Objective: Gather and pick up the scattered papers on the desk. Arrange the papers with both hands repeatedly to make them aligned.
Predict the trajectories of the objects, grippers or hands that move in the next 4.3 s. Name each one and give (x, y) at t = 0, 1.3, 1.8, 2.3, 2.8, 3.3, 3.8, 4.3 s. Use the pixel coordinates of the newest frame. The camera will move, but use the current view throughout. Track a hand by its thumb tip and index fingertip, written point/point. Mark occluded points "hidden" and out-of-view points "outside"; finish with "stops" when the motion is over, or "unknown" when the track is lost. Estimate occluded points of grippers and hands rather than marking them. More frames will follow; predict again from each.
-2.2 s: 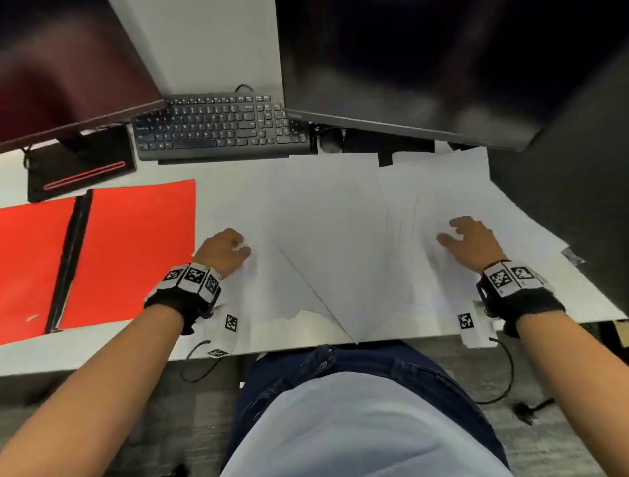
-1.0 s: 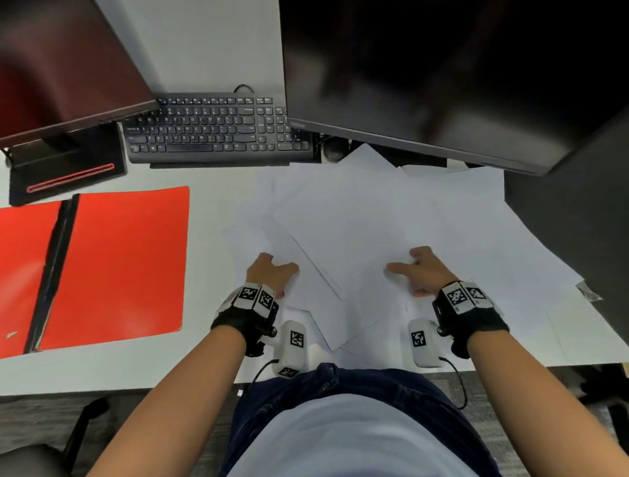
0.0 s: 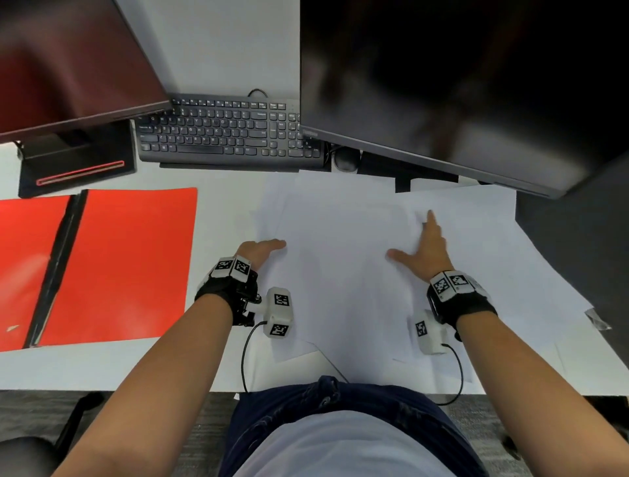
stack of white paper sheets: (344, 266) (344, 123) (337, 139) (314, 163) (311, 157) (316, 139) (320, 167) (311, 170)
left hand: (286, 241)/(269, 246) (291, 169)/(273, 177) (268, 148)/(259, 136) (265, 174)/(259, 162) (253, 163)/(250, 149) (256, 149)/(254, 136) (290, 154)/(258, 117) (261, 159)/(255, 148)
right hand: (392, 252)/(436, 218) (388, 172)/(408, 141) (391, 167)/(400, 144) (406, 187)/(397, 175) (422, 160)/(414, 144) (382, 164)/(394, 119) (365, 176)/(400, 124) (395, 185)/(390, 179)

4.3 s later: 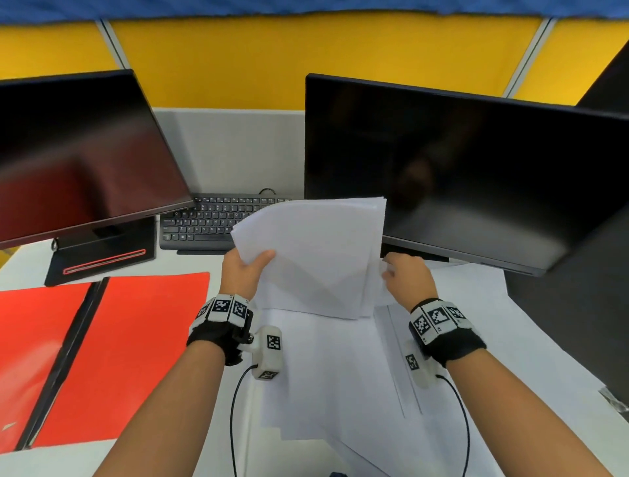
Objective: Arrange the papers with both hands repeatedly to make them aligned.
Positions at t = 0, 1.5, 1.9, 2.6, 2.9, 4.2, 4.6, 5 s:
stack of white paper sheets: (314, 258) (300, 259) (311, 264) (310, 259) (313, 280) (328, 342) (333, 345) (329, 350)
left hand: (271, 251)/(267, 242) (277, 261)/(267, 241) (282, 261)/(273, 242) (272, 263)/(265, 255) (272, 266)/(276, 262) (245, 343)/(241, 321) (252, 341)/(250, 316) (268, 312)/(252, 318)
right hand: (390, 269)/(385, 263) (321, 234)/(283, 179) (348, 249)/(307, 207) (351, 273)/(360, 236) (406, 306)/(436, 283) (445, 347)/(477, 336) (455, 301)/(448, 292) (464, 228)/(462, 205)

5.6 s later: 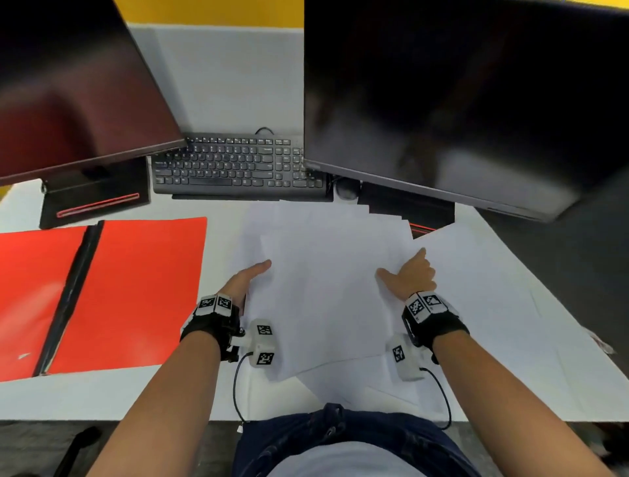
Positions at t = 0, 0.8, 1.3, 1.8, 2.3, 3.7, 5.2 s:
stack of white paper sheets: (326, 290) (331, 291) (328, 289) (325, 290) (324, 294) (322, 292) (300, 292)
left hand: (276, 260)/(275, 267) (292, 289)/(285, 281) (268, 284)/(261, 262) (260, 287)/(253, 270) (259, 291)/(249, 269) (246, 255)/(271, 270) (233, 287)/(225, 262)
right hand: (379, 271)/(423, 252) (415, 282)/(443, 270) (459, 278)/(469, 274) (442, 309)/(490, 288) (423, 306)/(445, 296) (390, 242)/(392, 236) (374, 287)/(383, 278)

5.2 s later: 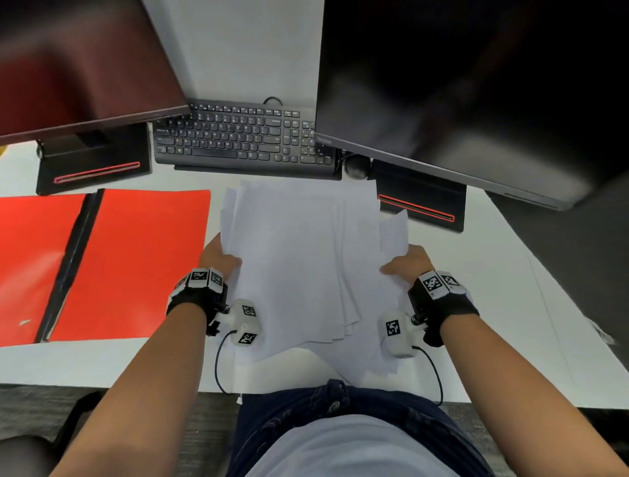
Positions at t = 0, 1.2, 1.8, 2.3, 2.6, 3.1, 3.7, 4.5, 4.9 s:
stack of white paper sheets: (305, 270) (308, 261) (300, 272) (309, 270) (303, 271) (320, 239) (318, 267) (311, 267) (300, 240)
left hand: (237, 263)/(229, 238) (226, 272)/(215, 259) (210, 279)/(202, 261) (241, 275)/(228, 260) (243, 235)/(239, 255) (216, 221)/(249, 239) (256, 262)/(246, 266) (267, 251)/(253, 253) (263, 260)/(262, 239)
right hand: (380, 269)/(389, 260) (427, 230)/(425, 222) (368, 258)/(384, 259) (429, 189)/(415, 180) (481, 127)/(483, 122) (395, 201)/(399, 198) (414, 232)/(405, 227) (358, 246)/(382, 241) (343, 244)/(367, 222)

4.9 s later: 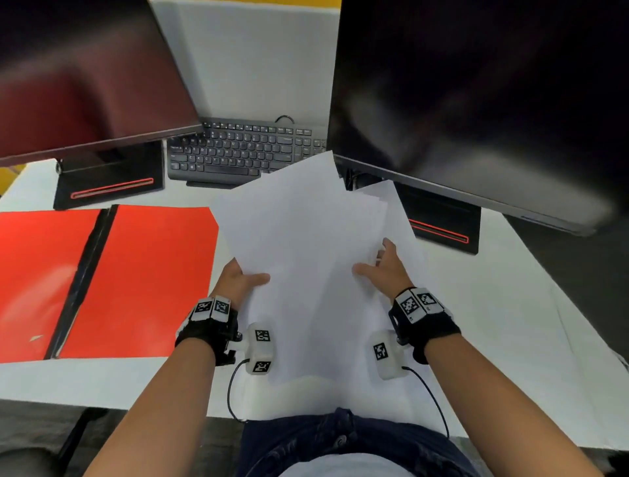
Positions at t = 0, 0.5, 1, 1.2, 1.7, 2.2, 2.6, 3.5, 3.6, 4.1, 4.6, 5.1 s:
stack of white paper sheets: (310, 261) (345, 169) (343, 203) (339, 206) (353, 204) (349, 209) (345, 209) (324, 219) (307, 246) (302, 287) (303, 293) (288, 281)
left hand: (272, 282)/(271, 260) (297, 215)/(285, 199) (294, 195)/(267, 161) (296, 211)/(283, 177) (305, 149)/(284, 137) (282, 127)/(275, 152) (262, 153)/(264, 154) (277, 222)/(279, 195) (261, 244)/(264, 221) (243, 289)/(236, 271) (249, 292)/(237, 278) (213, 289)/(205, 268)
right hand: (353, 266)/(378, 242) (397, 209)/(425, 181) (413, 154)/(460, 145) (415, 135)/(458, 142) (454, 151)/(459, 151) (435, 145)/(450, 145) (436, 163)/(446, 147) (387, 226)/(389, 213) (398, 253)/(407, 242) (382, 286)/(404, 288) (378, 295)/(391, 287) (454, 239)/(439, 225)

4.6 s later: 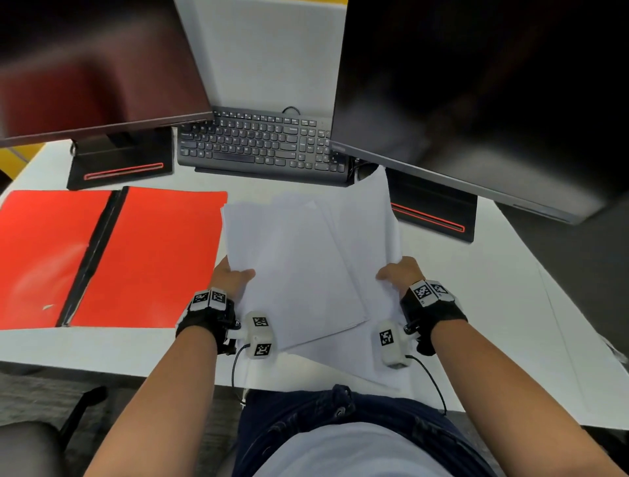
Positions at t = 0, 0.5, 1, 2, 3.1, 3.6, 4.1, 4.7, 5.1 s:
stack of white paper sheets: (305, 273) (291, 259) (333, 246) (329, 279) (348, 173) (356, 153) (348, 155) (344, 159) (341, 163)
left hand: (253, 269)/(242, 258) (219, 265)/(212, 247) (247, 245)/(262, 263) (275, 251)/(256, 256) (291, 202)/(285, 178) (315, 174)/(284, 147) (295, 157)/(284, 134) (298, 77)/(289, 102) (289, 88)/(287, 105)
right hand: (376, 276)/(390, 270) (450, 221)/(436, 208) (407, 238)/(411, 229) (413, 262)/(419, 262) (394, 205)/(397, 187) (388, 188)/(420, 156) (400, 166)/(404, 151) (406, 94)/(411, 122) (421, 114)/(433, 117)

